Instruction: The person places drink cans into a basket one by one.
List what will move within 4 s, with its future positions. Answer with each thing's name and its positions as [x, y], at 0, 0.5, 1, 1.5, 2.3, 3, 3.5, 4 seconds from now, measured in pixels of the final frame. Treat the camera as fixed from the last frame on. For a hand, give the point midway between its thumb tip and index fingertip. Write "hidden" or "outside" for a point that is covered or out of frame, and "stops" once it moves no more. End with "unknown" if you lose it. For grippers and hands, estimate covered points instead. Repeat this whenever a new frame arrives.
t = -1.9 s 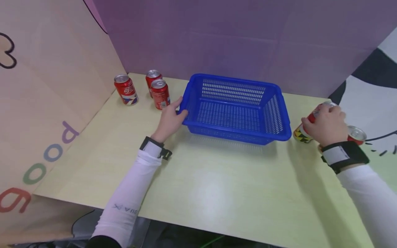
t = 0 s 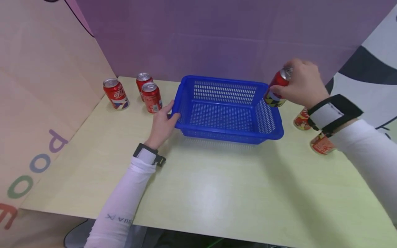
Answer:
red cola can with yellow and black graphic: [279, 87] [251, 98] [251, 100] [249, 101] [252, 100] stops
left hand: [177, 106] [177, 106] [177, 107] [177, 107] [177, 107] [177, 107] [176, 105] [167, 87]
right hand: [280, 78] [249, 91] [249, 94] [249, 96] [280, 109] [278, 116] stops

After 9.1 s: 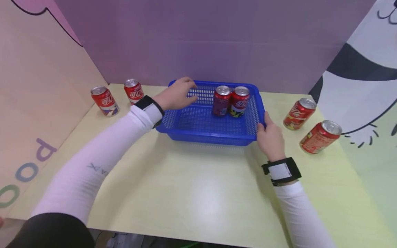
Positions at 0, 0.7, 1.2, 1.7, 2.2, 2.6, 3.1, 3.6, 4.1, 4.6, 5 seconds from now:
left hand: [199, 93] [168, 106] [164, 109] stops

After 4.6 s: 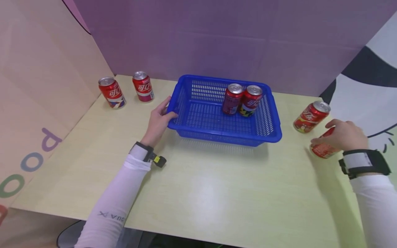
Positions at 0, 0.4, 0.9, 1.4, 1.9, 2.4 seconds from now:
red cola can: [329, 143] [329, 142] [328, 143] [325, 134] [293, 93] [242, 86]
right hand: [321, 136] [321, 139] [321, 139] [318, 131] [289, 90] [236, 86]

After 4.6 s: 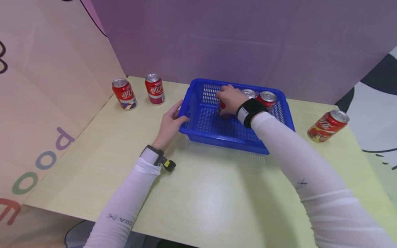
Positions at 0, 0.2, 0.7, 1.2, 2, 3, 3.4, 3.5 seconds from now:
left hand: [186, 109] [186, 109] [186, 109] [187, 109] [187, 109] [184, 103] [161, 73] [159, 69]
right hand: [220, 107] [220, 107] [221, 104] [226, 93] [292, 121] stops

